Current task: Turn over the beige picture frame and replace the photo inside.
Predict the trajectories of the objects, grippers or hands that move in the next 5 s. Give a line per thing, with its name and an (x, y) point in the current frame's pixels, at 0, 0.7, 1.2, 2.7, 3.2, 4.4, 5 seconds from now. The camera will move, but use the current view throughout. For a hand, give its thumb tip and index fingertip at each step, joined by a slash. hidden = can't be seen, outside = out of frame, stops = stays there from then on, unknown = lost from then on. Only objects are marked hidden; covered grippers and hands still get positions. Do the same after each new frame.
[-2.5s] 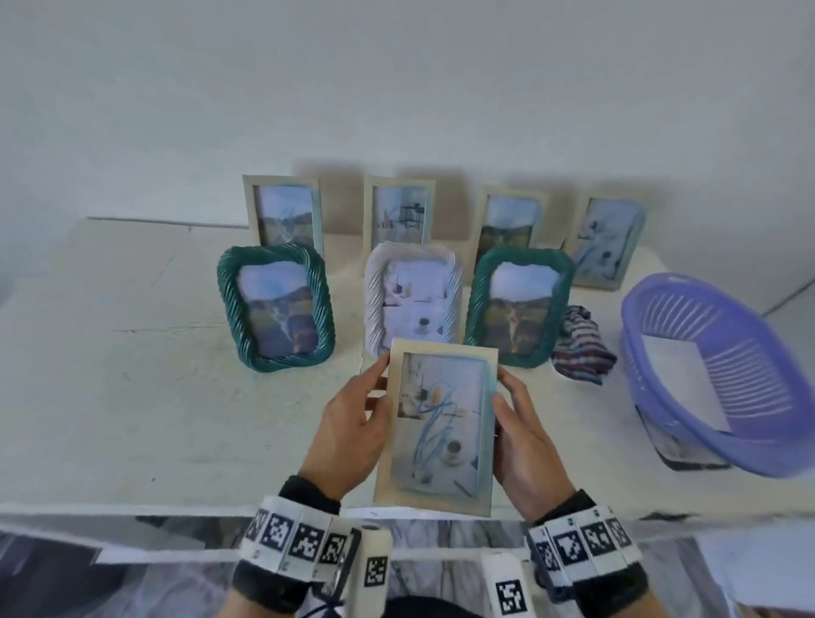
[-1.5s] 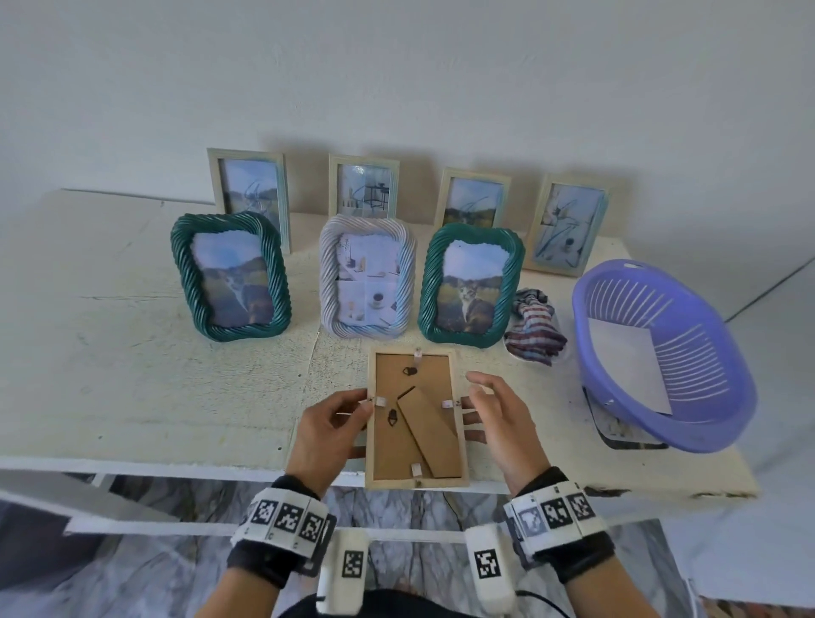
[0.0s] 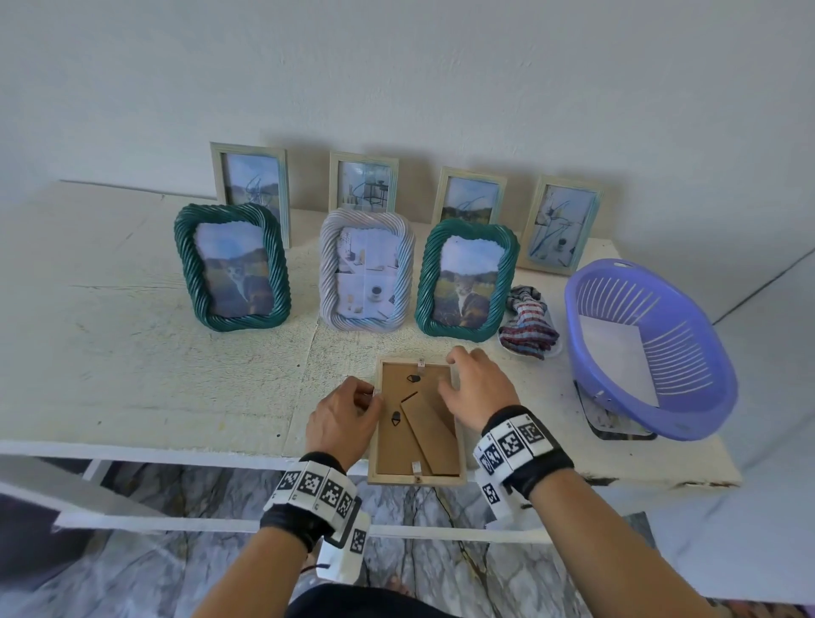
brown backing board: (418, 420) (418, 420) (413, 419) (436, 413) (499, 424) (508, 429) (508, 429)
still-life photo print: hidden hidden hidden (403, 419) (403, 419) (406, 395) (408, 378)
left hand: (379, 391)/(372, 393) (380, 393)/(372, 392) (376, 401)/(372, 389) (374, 402)/(371, 388) (373, 403)/(371, 389) (374, 399)/(371, 386) (395, 382)/(399, 384)
right hand: (439, 375)/(448, 360) (425, 360)/(435, 360) (426, 469)/(410, 453) (429, 417)/(438, 405) (497, 439)/(500, 417) (386, 437)/(413, 356) (436, 403)/(467, 341)

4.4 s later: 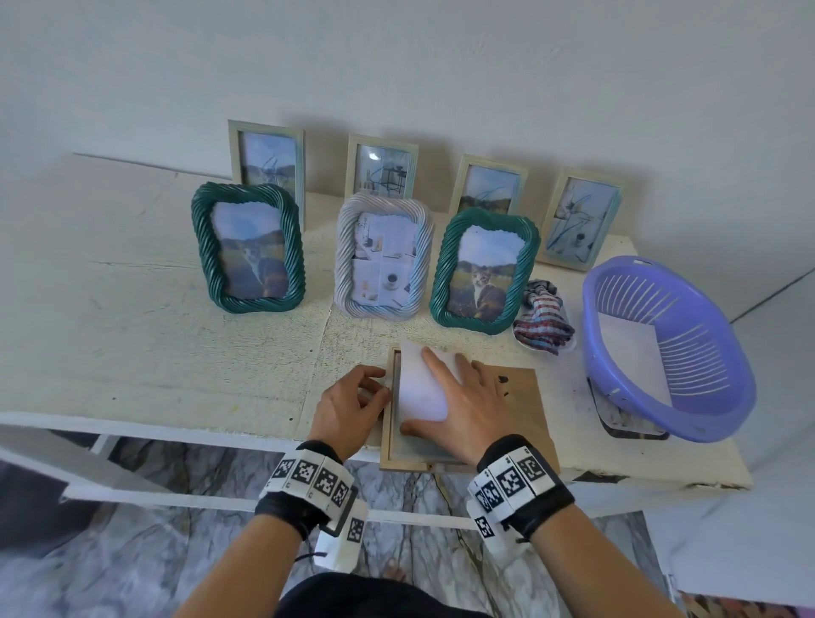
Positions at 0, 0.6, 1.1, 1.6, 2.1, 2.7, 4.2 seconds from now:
still-life photo print: (425, 385) (430, 368) (504, 398) (610, 464) (633, 427) (614, 432) (614, 432)
cat photo print: (633, 358) (633, 358) (633, 358) (633, 358) (633, 358) (633, 358) (732, 287)
purple plastic basket: (667, 348) (667, 348) (667, 348) (678, 347) (697, 338) (688, 348) (669, 349)
left hand: (387, 387)/(385, 374) (412, 371)/(415, 373) (490, 376)/(495, 368) (613, 389)/(614, 361) (630, 372)/(629, 349) (631, 400)/(619, 370) (601, 331)/(603, 311)
right hand: (399, 425)/(428, 345) (454, 394)/(488, 333) (539, 436)/(537, 421) (662, 500)/(653, 485) (686, 437)/(682, 435) (750, 414)/(753, 432) (709, 243)/(686, 231)

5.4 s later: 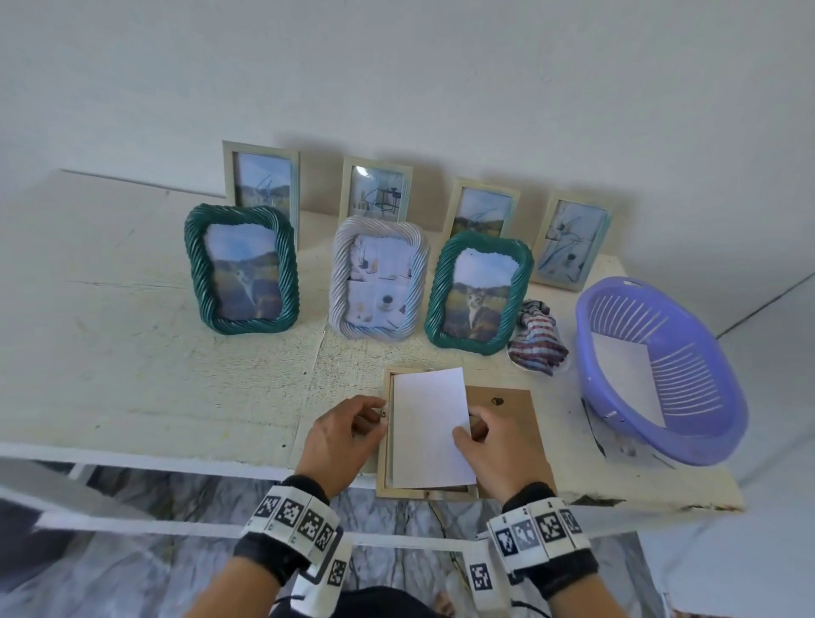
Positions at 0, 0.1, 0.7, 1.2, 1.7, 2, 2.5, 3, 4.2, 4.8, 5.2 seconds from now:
brown backing board: (507, 423) (507, 423) (507, 423) (512, 442) (431, 430) (421, 431) stops
cat photo print: (430, 428) (428, 431) (430, 437) (411, 448) (411, 448) hidden hidden hidden hidden hidden hidden
right hand: (455, 425)/(459, 421) (451, 424)/(455, 420) (442, 430)/(443, 404) (510, 447)/(526, 427) (421, 433)/(443, 413) (410, 435)/(435, 415) (471, 433)/(461, 422) (455, 428)/(466, 419) (448, 406)/(458, 396) (448, 404)/(432, 376) (425, 431)/(432, 374)

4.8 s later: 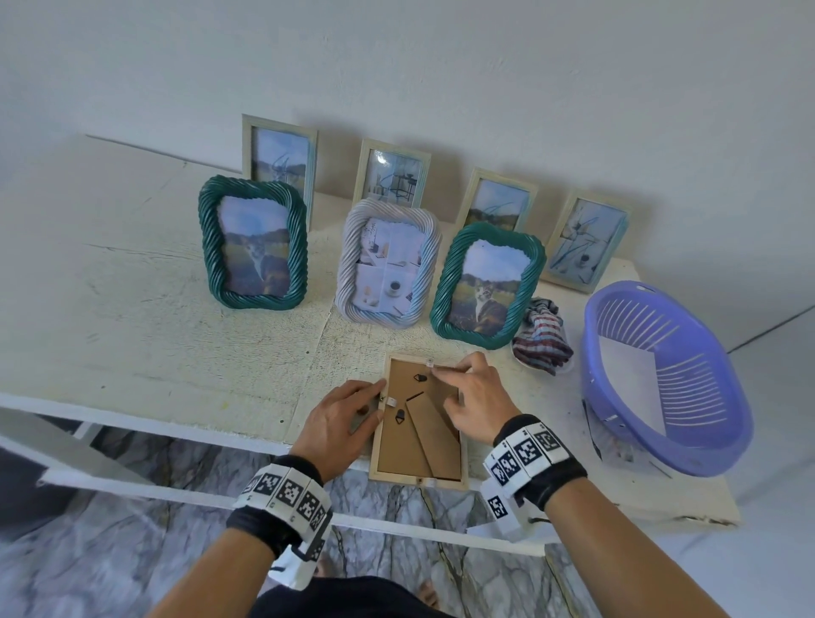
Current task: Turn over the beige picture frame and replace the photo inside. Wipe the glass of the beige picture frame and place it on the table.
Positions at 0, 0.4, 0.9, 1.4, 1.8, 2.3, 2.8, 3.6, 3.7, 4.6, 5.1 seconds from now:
beige picture frame: (422, 420) (420, 421) (421, 420) (420, 421) (419, 419) (509, 426) (456, 404) (400, 387) (398, 388) (377, 395) (358, 398)
cat photo print: hidden hidden hidden hidden hidden (557, 433) (506, 396) (409, 352) (401, 353) (317, 354) (269, 360)
striped cloth: (542, 336) (542, 336) (542, 336) (542, 336) (542, 336) (542, 336) (542, 336) (533, 345) (528, 363) (392, 378) (372, 403)
left hand: (380, 410)/(382, 379) (381, 411)/(382, 379) (380, 411)/(381, 379) (380, 411)/(381, 380) (393, 401)/(385, 366) (452, 378)/(462, 372) (416, 364)/(413, 333) (368, 345)/(367, 313) (365, 349)/(367, 315) (345, 349)/(349, 311) (329, 348)/(328, 311)
right hand: (447, 395)/(434, 366) (422, 419)/(433, 363) (426, 487)/(434, 406) (422, 465)/(430, 408) (423, 444)/(429, 401) (539, 400)/(534, 384) (517, 380)/(511, 366) (528, 351)/(532, 321) (535, 358)/(537, 335) (400, 405)/(385, 374) (392, 411)/(362, 399)

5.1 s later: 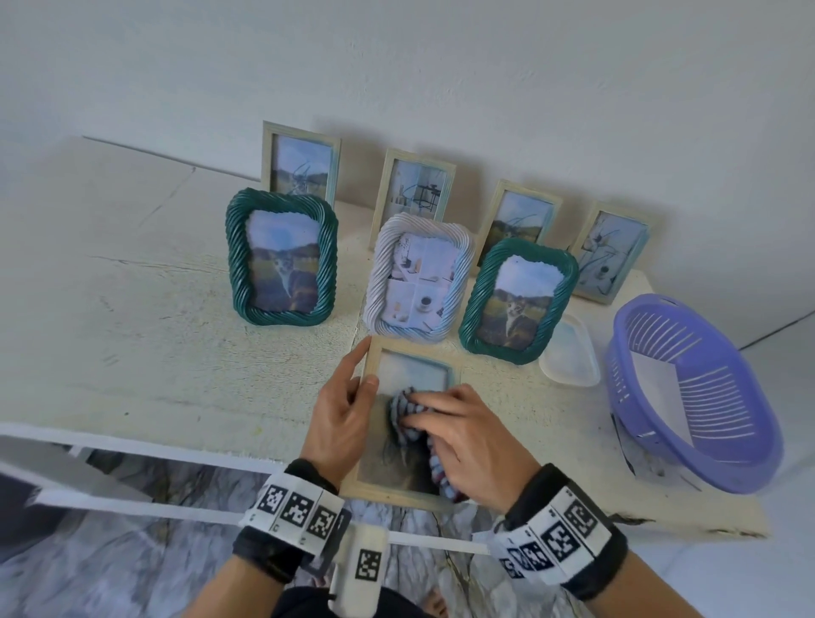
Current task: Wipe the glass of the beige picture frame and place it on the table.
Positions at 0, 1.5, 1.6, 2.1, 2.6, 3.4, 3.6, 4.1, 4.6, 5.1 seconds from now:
beige picture frame: (405, 423) (393, 440) (395, 439) (385, 435) (382, 413) (389, 415) (390, 407) (401, 411) (403, 417) (399, 409)
cat photo print: (402, 423) (392, 440) (395, 439) (385, 435) (382, 413) (389, 415) (390, 407) (401, 411) (403, 417) (399, 409)
striped cloth: (418, 427) (404, 437) (424, 410) (409, 425) (396, 447) (399, 431) (390, 428) (391, 445) (419, 404) (404, 406)
left hand: (372, 371)/(370, 332) (361, 386)/(361, 344) (362, 388)/(361, 345) (355, 378)/(354, 339) (349, 364)/(349, 325) (350, 367)/(345, 327) (354, 359)/(347, 319) (359, 364)/(352, 324) (366, 369)/(363, 330) (363, 362)/(356, 322)
right hand: (439, 435)/(410, 424) (434, 445)/(399, 437) (446, 435)/(417, 414) (429, 451)/(401, 439) (425, 474)/(392, 464) (427, 452)/(396, 443) (408, 448)/(381, 441) (423, 456)/(395, 455) (433, 431)/(417, 419) (421, 423)/(398, 406)

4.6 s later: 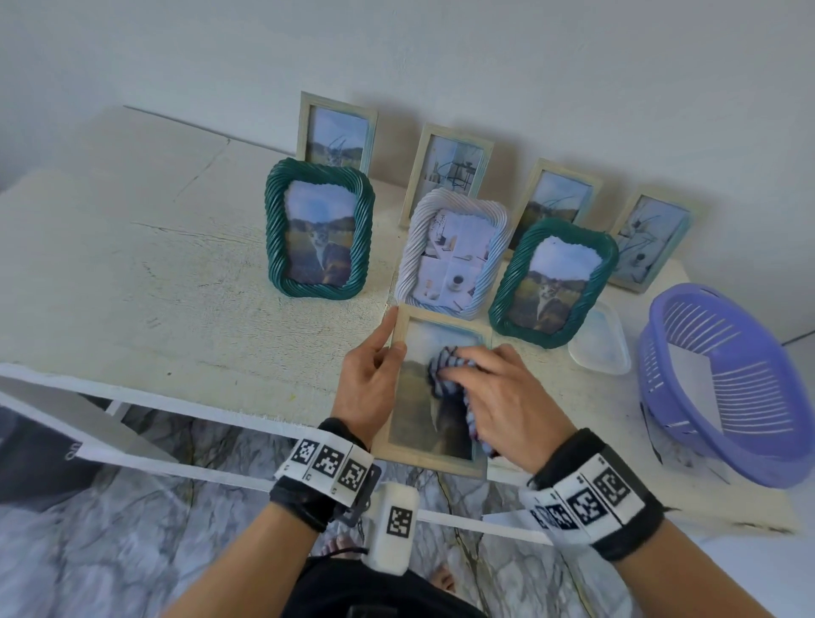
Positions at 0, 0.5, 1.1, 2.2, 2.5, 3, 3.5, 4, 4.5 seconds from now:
beige picture frame: (434, 391) (431, 384) (425, 376) (420, 390) (413, 378) (414, 369) (438, 370) (466, 375) (516, 376)
cat photo print: (434, 391) (431, 384) (425, 376) (417, 390) (413, 376) (414, 369) (438, 370) (466, 375) (516, 375)
striped cloth: (452, 380) (436, 381) (411, 414) (413, 351) (390, 408) (511, 446) (609, 336) (603, 321) (641, 329)
left hand: (400, 343)/(397, 304) (397, 336)/(391, 296) (393, 330)/(392, 291) (383, 339)/(385, 299) (378, 328)/(380, 295) (374, 321)/(371, 284) (396, 326)/(398, 289) (427, 333)/(430, 296) (475, 326)/(476, 316)
right hand: (466, 406)/(450, 393) (453, 398)/(431, 380) (426, 430)/(399, 420) (434, 376)/(404, 341) (408, 431)/(382, 411) (514, 426)/(484, 422) (603, 347)/(607, 326) (601, 333)/(603, 309) (573, 367)/(553, 363)

